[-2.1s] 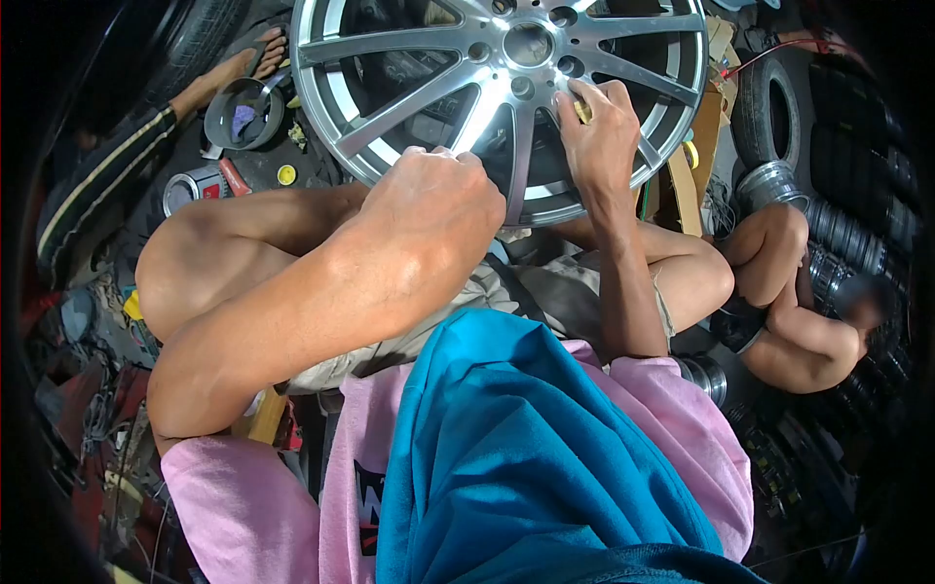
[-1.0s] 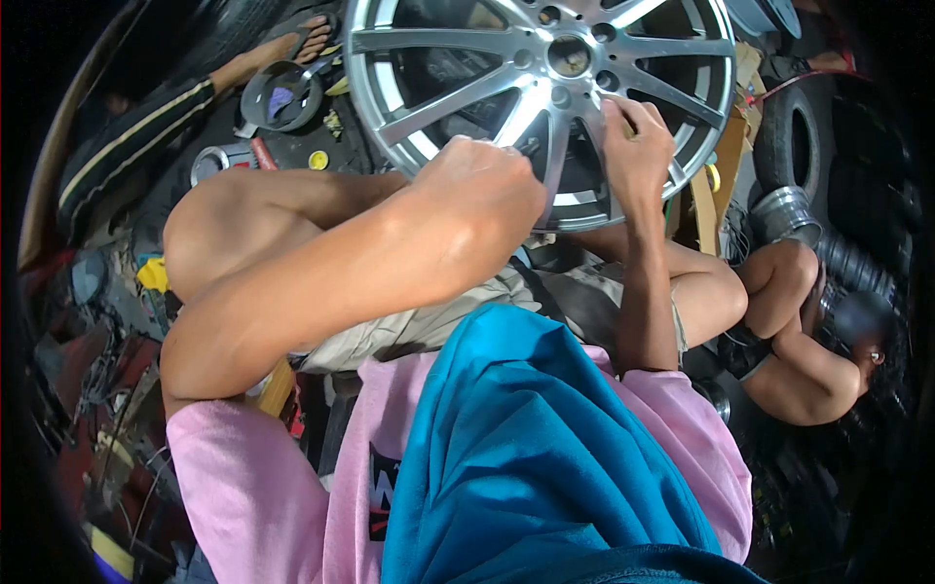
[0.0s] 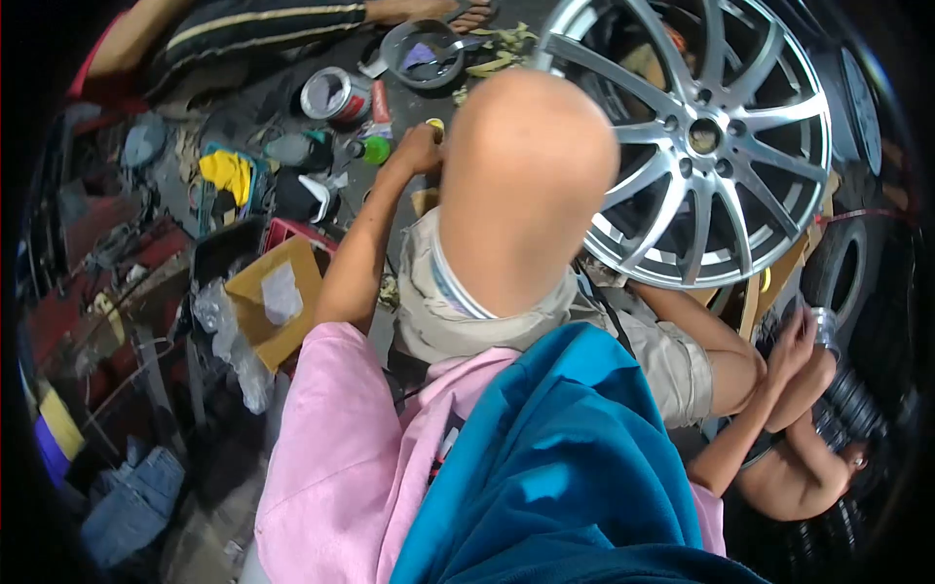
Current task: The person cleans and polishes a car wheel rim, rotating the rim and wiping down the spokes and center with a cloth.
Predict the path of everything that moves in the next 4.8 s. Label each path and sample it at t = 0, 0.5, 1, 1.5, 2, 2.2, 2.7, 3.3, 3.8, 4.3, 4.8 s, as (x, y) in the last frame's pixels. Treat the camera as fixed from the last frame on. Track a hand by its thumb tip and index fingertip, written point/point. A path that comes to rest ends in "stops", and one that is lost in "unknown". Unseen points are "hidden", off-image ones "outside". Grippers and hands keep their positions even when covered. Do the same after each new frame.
small thin stick: hidden hidden hidden hidden hidden hidden hidden (732, 187) (711, 177) stops
left hand: (448, 153)/(442, 150) (450, 160)/(448, 162) (435, 142)/(435, 145) (425, 137)/(429, 138) (424, 135)/(428, 136) (425, 133)/(427, 135) (415, 86)/(413, 77) (729, 191)/(724, 182) (708, 178)/(705, 175) stops
right hand: (799, 312)/(801, 304) (787, 332)/(783, 331) (779, 334)/(773, 334) (793, 380)/(790, 374) (795, 380)/(791, 377) (795, 377)/(790, 374) (791, 324)/(785, 328) (794, 326)/(791, 323) stops

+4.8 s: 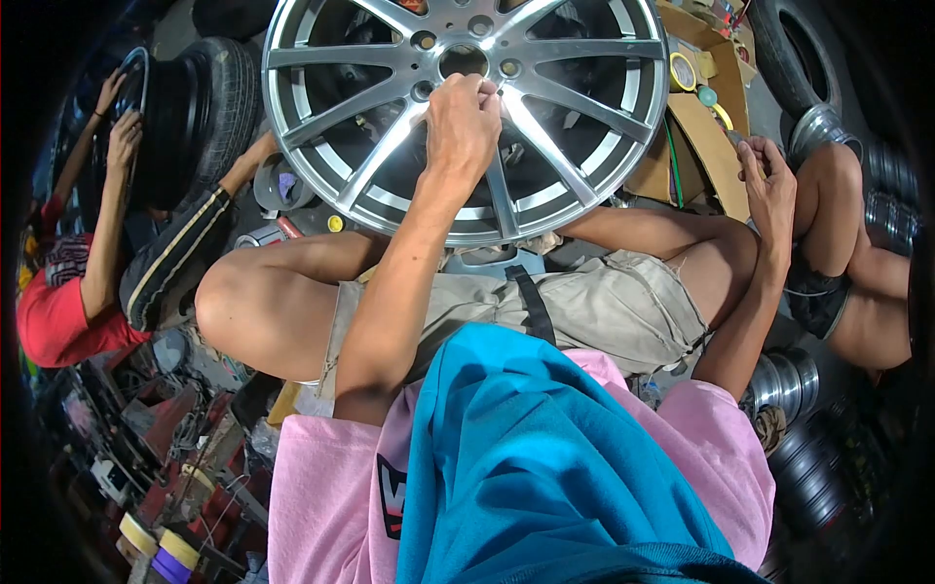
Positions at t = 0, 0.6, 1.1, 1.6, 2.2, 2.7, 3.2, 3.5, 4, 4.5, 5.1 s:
small sandpaper piece: (736, 140) (736, 141) (738, 140) (742, 145) (728, 180) (699, 190) (703, 164) (707, 165) (723, 151) (724, 157) (631, 170)
small thin stick: (497, 91) (499, 88) (540, 112) (586, 142) (595, 176) hidden hidden hidden hidden hidden (223, 318)
left hand: (493, 97)/(492, 93) (495, 96)/(492, 92) (489, 89)/(484, 85) (577, 153)/(574, 142) (602, 210)/(599, 203) (605, 221)/(602, 211) (602, 222)/(599, 209) (601, 202)/(600, 190) (603, 198)/(601, 186) (443, 156)/(446, 148) (244, 319)/(247, 314)
right hand: (743, 144)/(744, 145) (741, 144)/(742, 144) (745, 148)/(748, 147) (751, 151)/(754, 151) (733, 175)/(733, 179) (700, 186)/(707, 195) (711, 162)/(712, 170) (713, 160)/(715, 171) (724, 155)/(726, 158) (725, 157)/(724, 163) (637, 156)/(631, 155)

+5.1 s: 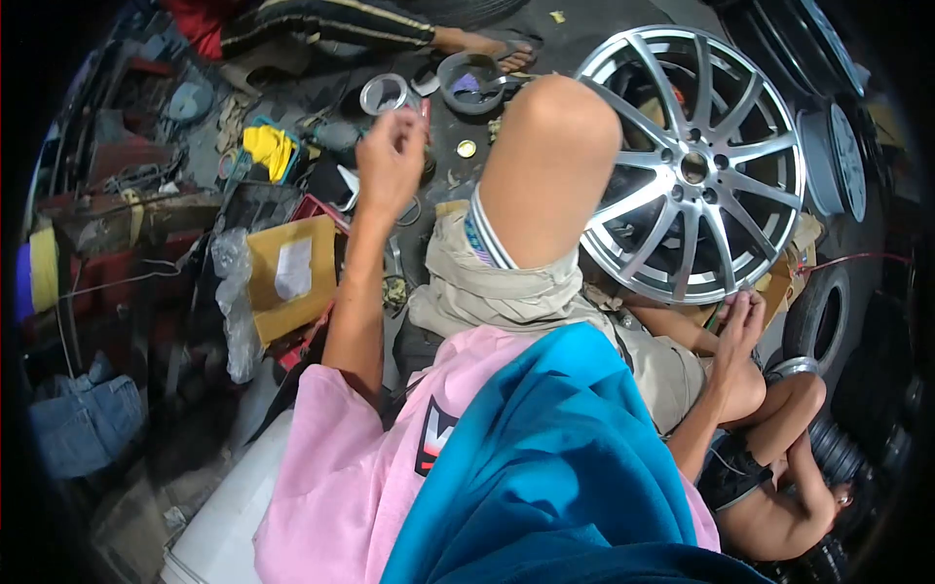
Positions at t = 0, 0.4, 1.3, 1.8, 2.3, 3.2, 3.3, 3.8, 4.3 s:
beige wiping cloth: hidden hidden (587, 280) (574, 264) (607, 276) (702, 317) (737, 325) (766, 362) (803, 405)
small sandpaper piece: (733, 299) (604, 279) hidden hidden hidden hidden hidden hidden hidden
small thin stick: (405, 102) (449, 176) hidden hidden hidden hidden hidden hidden hidden
left hand: (425, 125)/(425, 125) (455, 188)/(451, 187) (427, 228)/(426, 225) (435, 226)/(434, 227) (454, 228)/(455, 233) (387, 34)/(402, 23) (663, 150)/(653, 113) (764, 300)/(773, 293) (847, 417)/(848, 409)
right hand: (744, 294)/(738, 292) (605, 284)/(604, 281) (536, 237)/(538, 233) (507, 243)/(509, 231) (567, 283)/(564, 272) (764, 339)/(764, 333) (791, 343)/(787, 337) (818, 378)/(804, 373) (857, 424)/(860, 411)

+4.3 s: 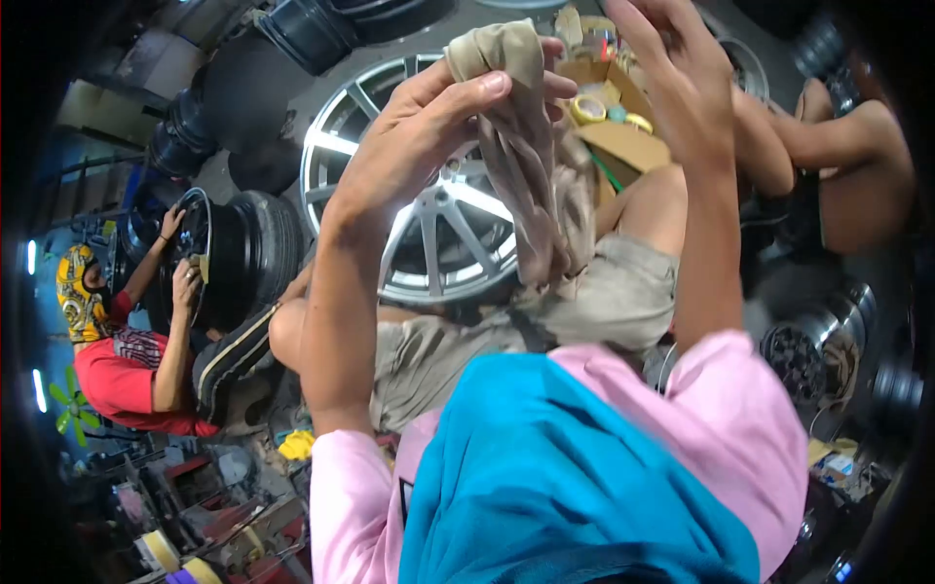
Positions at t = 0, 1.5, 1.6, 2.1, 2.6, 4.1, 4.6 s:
beige wiping cloth: (529, 153) (499, 185) (510, 189) (486, 222) (498, 250) (459, 217) (460, 214)
left hand: (507, 78)/(548, 54) (446, 94)/(430, 80) (446, 101)/(431, 90) (358, 83)/(386, 102) (365, 149)/(364, 145) (452, 293)/(445, 282) (447, 294)/(441, 284)
right hand: (618, 14)/(613, 6) (632, 170)/(625, 173) (663, 178)/(651, 178) (598, 259)/(564, 210) (654, 270)/(630, 205) (456, 204)/(452, 192) (461, 198)/(454, 184)

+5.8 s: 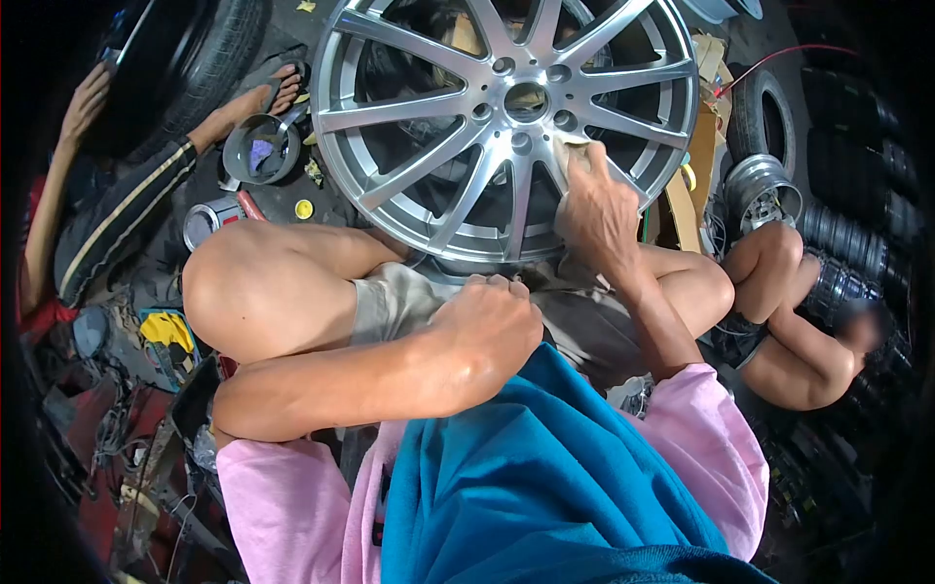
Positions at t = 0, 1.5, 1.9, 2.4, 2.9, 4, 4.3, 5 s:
beige wiping cloth: (570, 201) (560, 220) (555, 222) (548, 227) (550, 233) (517, 200) (523, 214) (506, 226)
left hand: (516, 351)/(504, 324) (479, 370)/(486, 350) (467, 366)/(478, 349) (465, 368)/(473, 350) (464, 373)/(475, 355) (475, 335)/(479, 321) (487, 342)/(479, 323) (494, 329)/(478, 306)
right hand: (576, 189)/(569, 156) (573, 184)/(566, 154) (563, 176)/(565, 155) (559, 178)/(561, 156) (570, 182)/(566, 161) (502, 121)/(492, 128) (529, 165)/(505, 166) (483, 195)/(470, 185)

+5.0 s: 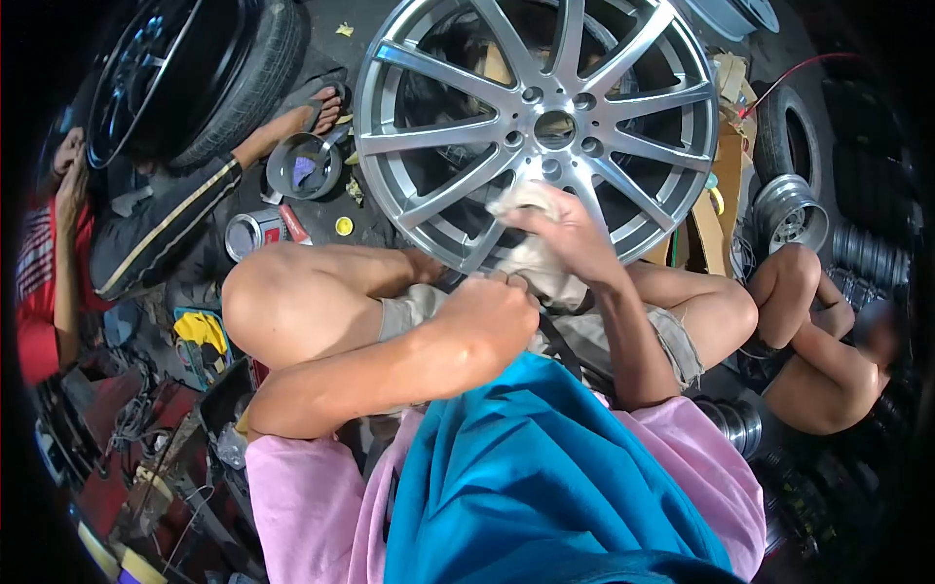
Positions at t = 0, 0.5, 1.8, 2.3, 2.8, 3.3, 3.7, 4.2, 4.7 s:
silver alloy wheel rim: (548, 128) (548, 128) (550, 131) (553, 131) (553, 131) (556, 130) (562, 120) (593, 114) (592, 116)
beige wiping cloth: (535, 248) (436, 256) (505, 310) (511, 308) (539, 297) stops
left hand: (520, 345)/(506, 323) (510, 376)/(504, 357) (419, 84)/(383, 75) (501, 118)/(476, 92) (362, 97)/(341, 105) (389, 107)/(359, 127) (394, 80)/(358, 99) (462, 12)/(420, 24) (445, 23)/(419, 27)
right hand: (513, 218)/(500, 209) (389, 246)/(385, 244) (526, 327)/(518, 314) (518, 316)/(523, 304) (595, 298)/(601, 294) (648, 227)/(633, 239) (654, 225)/(647, 235) (642, 239)/(629, 253) (621, 261)/(605, 285)

